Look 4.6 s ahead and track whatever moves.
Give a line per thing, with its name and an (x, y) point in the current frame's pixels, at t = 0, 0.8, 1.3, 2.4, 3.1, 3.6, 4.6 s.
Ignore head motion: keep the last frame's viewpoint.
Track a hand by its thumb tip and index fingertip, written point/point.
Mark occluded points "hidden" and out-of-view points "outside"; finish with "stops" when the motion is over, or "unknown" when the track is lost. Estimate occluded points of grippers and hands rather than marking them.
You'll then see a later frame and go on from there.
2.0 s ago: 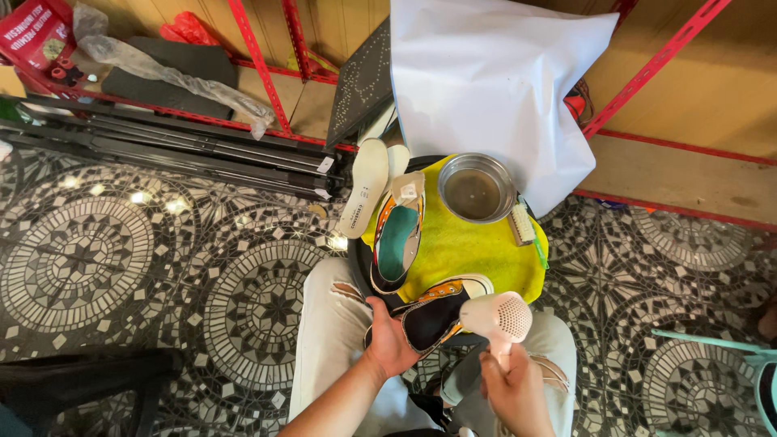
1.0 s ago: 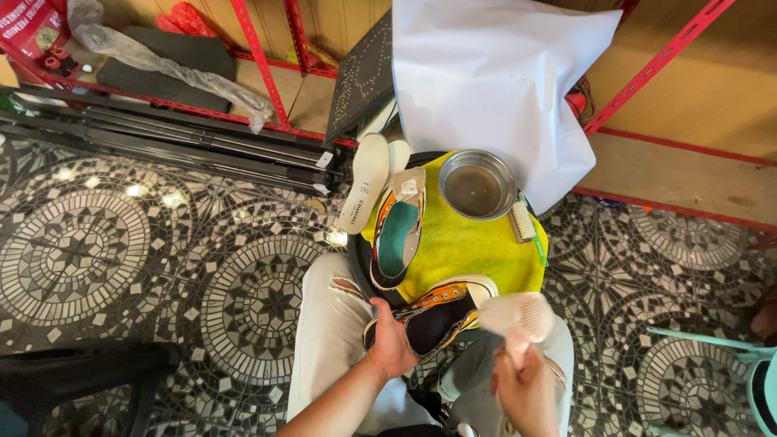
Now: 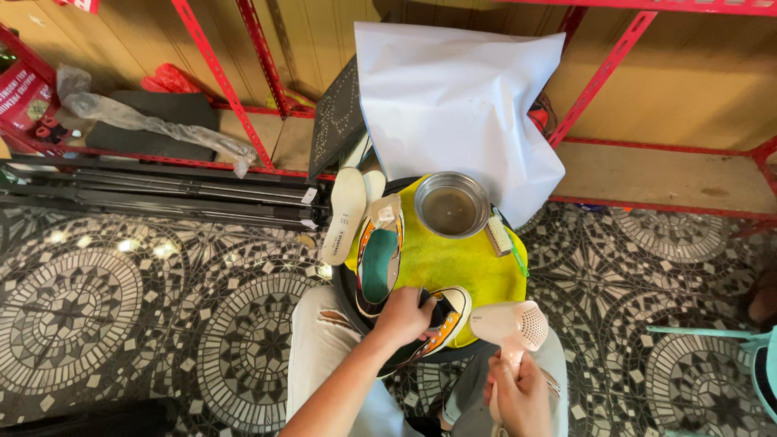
pale pink hair dryer: (510, 327) (505, 336) (496, 338) (470, 335) (451, 336) (461, 329) (478, 323)
flame-print sneaker: (427, 325) (418, 327) (427, 332) (419, 312) stops
left hand: (435, 300)/(430, 309) (401, 365)/(361, 323) (393, 374)/(393, 326) (381, 368)/(395, 328) (403, 370)/(392, 327) stops
right hand: (497, 358)/(494, 361) (490, 370)/(489, 369) (487, 376)/(486, 372) (462, 366)/(462, 370) (443, 368)/(445, 375) (449, 363)/(449, 368) (463, 351)/(465, 361)

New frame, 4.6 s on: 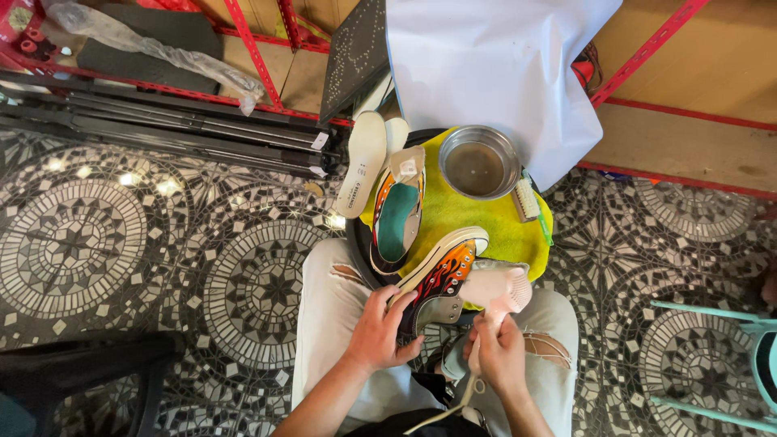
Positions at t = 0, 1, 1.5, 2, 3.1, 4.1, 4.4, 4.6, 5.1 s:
pale pink hair dryer: (498, 291) (497, 309) (497, 305) (474, 313) (503, 284) (501, 277) (509, 275) (501, 272) (532, 283)
flame-print sneaker: (438, 280) (436, 277) (438, 278) (436, 276) (435, 277) (434, 276) (434, 275) (433, 274) (422, 272)
left hand: (422, 335)/(413, 292) (422, 330)/(408, 287) (424, 331)/(411, 290) (405, 324)/(409, 288) (400, 324)/(407, 286) (393, 315)/(408, 287) (409, 328)/(406, 286) (411, 324)/(405, 284) (409, 304)/(389, 275)
right hand: (479, 318)/(480, 328) (484, 341)/(480, 346) (485, 339)/(483, 353) (465, 345)/(467, 355) (487, 316)/(486, 321) (490, 313)/(486, 316) (494, 305)/(492, 311) (489, 306)/(485, 316) (511, 312)/(509, 312)

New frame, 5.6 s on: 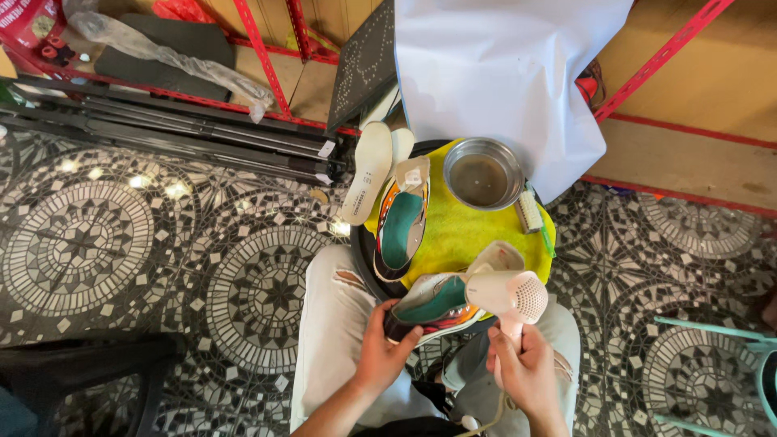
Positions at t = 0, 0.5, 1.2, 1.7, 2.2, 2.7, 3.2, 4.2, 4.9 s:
pale pink hair dryer: (509, 297) (475, 330) (504, 337) (553, 366) (580, 400) (580, 397) (523, 364) (554, 370) (593, 381)
flame-print sneaker: (438, 305) (437, 294) (439, 290) (474, 292) (500, 291) (432, 338) (405, 321) (406, 312) (476, 283)
left hand: (418, 328)/(399, 303) (390, 313)/(398, 299) (407, 331)/(411, 321) (486, 343)/(455, 325) (511, 332)/(505, 316) (437, 342)/(432, 300) (459, 334)/(457, 318) (457, 356)/(438, 309) (413, 264)/(434, 251)
right hand: (494, 330)/(493, 337) (465, 365)/(471, 383) (489, 369)/(482, 374) (523, 393)/(520, 387) (554, 415)/(536, 411) (565, 410)/(539, 412) (503, 396)/(494, 393) (548, 397)/(527, 391) (550, 406)/(551, 397)

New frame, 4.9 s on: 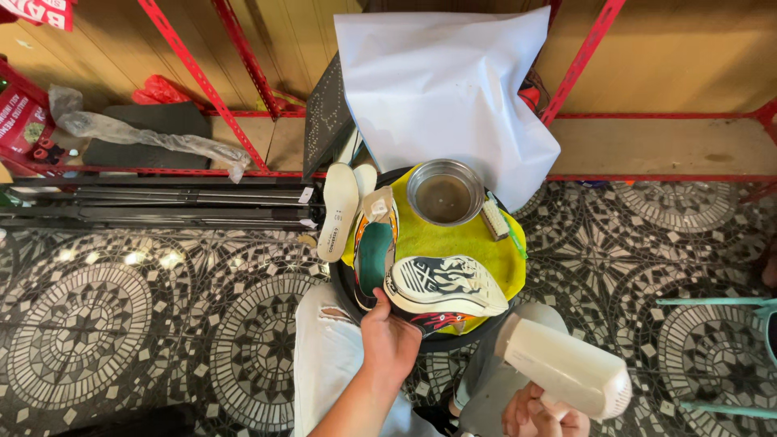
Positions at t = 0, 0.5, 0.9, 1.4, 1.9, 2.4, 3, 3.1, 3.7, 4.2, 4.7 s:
pale pink hair dryer: (565, 369) (504, 340) (488, 336) (514, 325) (502, 327) (518, 330) (512, 330) (512, 330) (519, 347) (541, 349) (519, 358)
flame-print sneaker: (443, 295) (430, 293) (425, 297) (426, 298) (428, 296) (438, 309) (447, 301) (445, 303) (449, 287) (447, 298) (426, 322)
left hand: (381, 289)/(399, 272) (376, 306)/(388, 290) (366, 316)/(383, 310) (408, 319)/(387, 307) (414, 316)/(391, 300) (428, 345)/(395, 318) (436, 314)/(422, 289) (433, 314)/(422, 293) (443, 316)/(409, 286) (426, 328)/(402, 291) (408, 327)/(439, 338)
right hand: (530, 402)/(529, 393) (488, 365)/(488, 373) (476, 361)/(474, 385) (489, 347)/(489, 357) (484, 346)/(483, 361) (509, 353)/(494, 351) (503, 353)/(488, 350) (503, 353)/(488, 350) (501, 368)/(484, 384) (523, 376)/(504, 373) (520, 383)/(499, 407)

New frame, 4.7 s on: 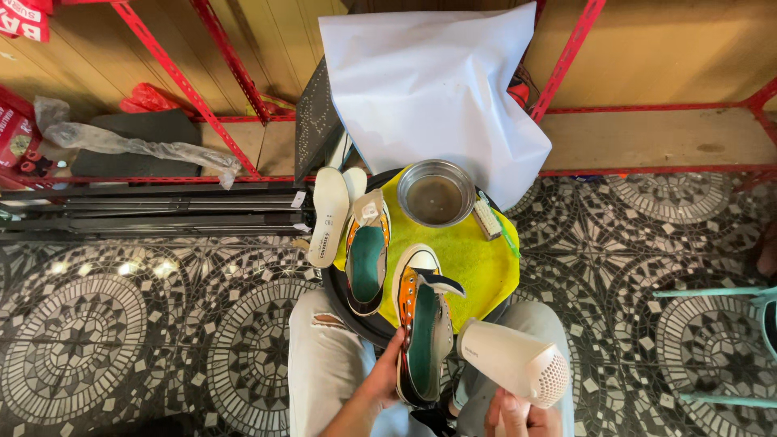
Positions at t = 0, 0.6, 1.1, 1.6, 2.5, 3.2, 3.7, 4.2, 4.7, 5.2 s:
pale pink hair dryer: (515, 363) (513, 342) (511, 312) (494, 319) (531, 328) (532, 328) (531, 331) (527, 332) (524, 334) (517, 332)
flame-print sneaker: (422, 325) (423, 341) (424, 349) (415, 354) (428, 309) (432, 299) (421, 294) stops
left hand: (404, 331)/(436, 341) (387, 320)/(440, 332) (392, 320)/(446, 342) (385, 320)/(443, 333) (410, 269)/(429, 282) (412, 266)/(436, 277) (406, 252)/(416, 270) (444, 348)/(455, 319) (436, 336)/(435, 326) (424, 350)/(425, 342)
right hand: (516, 390)/(496, 414) (514, 371)/(500, 372) (506, 339)/(489, 348) (494, 341)/(484, 375) (533, 349)/(512, 355) (534, 350)/(512, 356) (533, 354)/(511, 358) (528, 354)/(507, 359) (527, 358)/(504, 364) (519, 357)/(498, 363)

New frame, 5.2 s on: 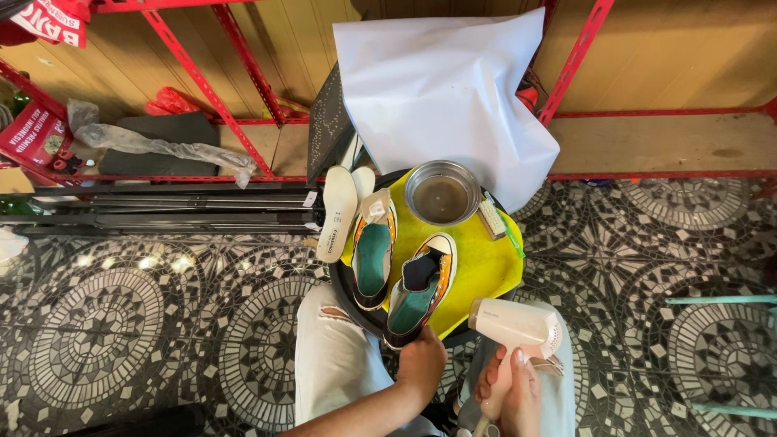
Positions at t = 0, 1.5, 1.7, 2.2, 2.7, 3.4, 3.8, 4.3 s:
pale pink hair dryer: (516, 327) (516, 326) (514, 324) (509, 321) (507, 321) (488, 318) (487, 311) (483, 298)
flame-print sneaker: (420, 290) (415, 299) (412, 303) (419, 312) (421, 313) (423, 313) (416, 315) (422, 313)
left hand: (427, 346)/(428, 339) (408, 333)/(405, 329) (403, 342)/(409, 338) (425, 320)/(398, 340) (398, 304)/(388, 316) (408, 307)/(404, 308) (424, 312)/(426, 316) (417, 300)/(421, 292)
right hand: (518, 350)/(498, 356) (516, 350)/(495, 356) (516, 347)/(494, 352) (511, 344)/(492, 350) (509, 347)/(488, 353) (490, 338)/(473, 349) (488, 329)/(472, 341) (474, 317)/(472, 348)

